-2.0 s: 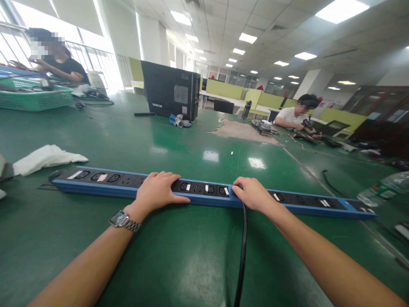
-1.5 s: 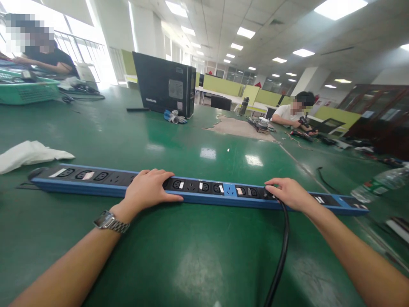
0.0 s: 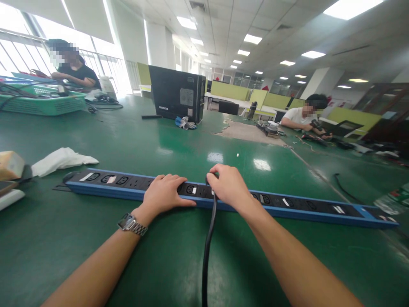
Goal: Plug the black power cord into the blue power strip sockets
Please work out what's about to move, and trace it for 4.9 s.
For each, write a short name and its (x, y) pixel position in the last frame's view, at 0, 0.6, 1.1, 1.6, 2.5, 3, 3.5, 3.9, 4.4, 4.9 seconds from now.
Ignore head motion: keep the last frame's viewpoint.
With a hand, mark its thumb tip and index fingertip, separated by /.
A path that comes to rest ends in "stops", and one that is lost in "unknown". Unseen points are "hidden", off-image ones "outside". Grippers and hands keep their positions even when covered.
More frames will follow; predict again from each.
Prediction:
black power cord with plug: (209, 237) (250, 241) (307, 241) (304, 240) (203, 242) (226, 238) (250, 243) (283, 235) (302, 243) (236, 243)
right hand: (212, 174)/(209, 175) (241, 188)/(239, 190) (282, 190)/(279, 191) (279, 193)/(276, 194) (205, 180)/(207, 183) (222, 173)/(220, 173) (242, 188)/(240, 189) (265, 177)/(262, 177) (278, 194)/(275, 195) (224, 186)/(221, 189)

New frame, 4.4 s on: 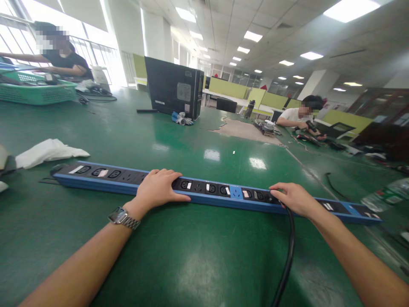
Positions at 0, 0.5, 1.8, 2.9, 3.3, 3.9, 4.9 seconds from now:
black power cord with plug: (292, 239) (229, 239) (253, 241) (288, 246) (291, 236) (163, 228) (200, 230)
left hand: (190, 199)/(182, 177) (190, 200)/(181, 178) (191, 200)/(183, 179) (190, 199)/(182, 178) (199, 203)/(196, 169) (192, 185)/(197, 173) (218, 188)/(225, 178)
right hand: (271, 192)/(268, 193) (219, 183)/(216, 186) (240, 186)/(238, 186) (273, 190)/(271, 193) (274, 176)/(271, 178) (299, 198)/(300, 193) (311, 196)/(301, 196)

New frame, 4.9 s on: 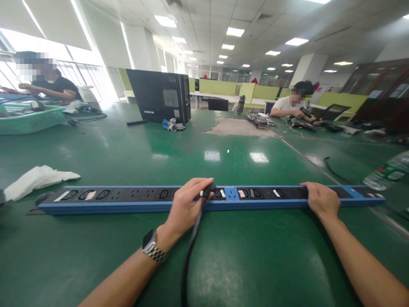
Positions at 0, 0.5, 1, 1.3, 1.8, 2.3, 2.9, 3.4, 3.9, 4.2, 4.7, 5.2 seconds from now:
black power cord with plug: (193, 239) (232, 241) (235, 241) (221, 240) (219, 240) (234, 244) (281, 241) (281, 236) (244, 227) (151, 239) (181, 235) (230, 242)
left hand: (209, 193)/(215, 181) (229, 191)/(235, 182) (230, 193)/(239, 183) (232, 192)/(231, 183) (231, 190)/(234, 181) (234, 195)/(241, 186) (272, 192)/(276, 187) (269, 194)/(273, 188) (253, 167)/(252, 158) (189, 189)/(190, 180) (215, 186)/(216, 177) (234, 195)/(236, 187)
right hand: (310, 185)/(300, 186) (294, 184)/(296, 184) (298, 179)/(298, 186) stops

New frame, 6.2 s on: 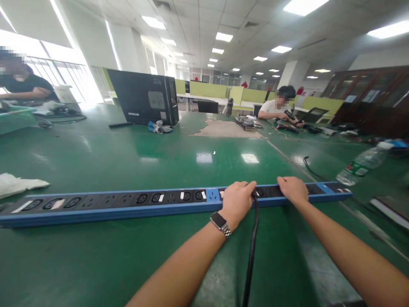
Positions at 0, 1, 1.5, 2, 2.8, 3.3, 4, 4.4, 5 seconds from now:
black power cord with plug: (254, 243) (266, 239) (257, 240) (257, 242) (130, 246) (154, 247) (155, 242) (135, 238) (150, 239)
left hand: (252, 192)/(258, 184) (253, 194)/(255, 185) (253, 193)/(256, 184) (255, 195)/(259, 183) (167, 193)/(163, 183) (171, 198)/(175, 188) (161, 196)/(167, 187) (163, 196)/(167, 182) (174, 194)/(171, 206)

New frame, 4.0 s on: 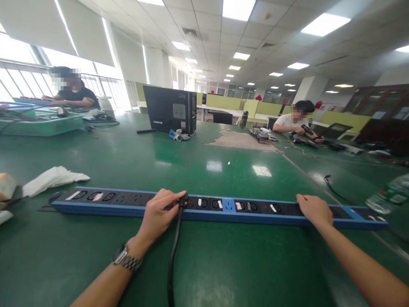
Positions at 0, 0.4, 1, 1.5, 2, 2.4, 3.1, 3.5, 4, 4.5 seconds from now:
black power cord with plug: (174, 246) (158, 239) (171, 242) (174, 245) (204, 244) (205, 247) (212, 242) (206, 244) (232, 252) (234, 255)
left hand: (182, 201)/(187, 193) (184, 201)/(187, 189) (194, 201)/(189, 212) (197, 209)/(198, 213) (236, 202)/(237, 202) (229, 207)/(227, 193) (233, 193)/(243, 188) (236, 194)/(237, 188) (245, 199)/(245, 201) (242, 205)/(250, 203)

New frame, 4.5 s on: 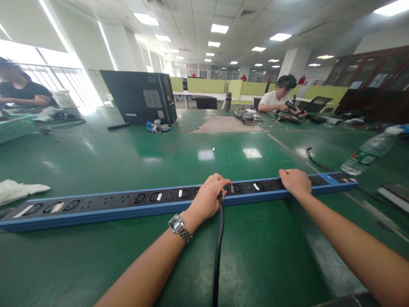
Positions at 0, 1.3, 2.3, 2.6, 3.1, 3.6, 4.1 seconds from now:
black power cord with plug: (219, 239) (210, 242) (234, 238) (248, 239) (261, 241) (132, 241) (135, 250)
left hand: (225, 190)/(233, 187) (223, 191)/(226, 185) (252, 182)/(252, 181) (254, 184)/(252, 183) (256, 189)/(257, 181) (175, 184)/(173, 178) (171, 198)/(172, 187)

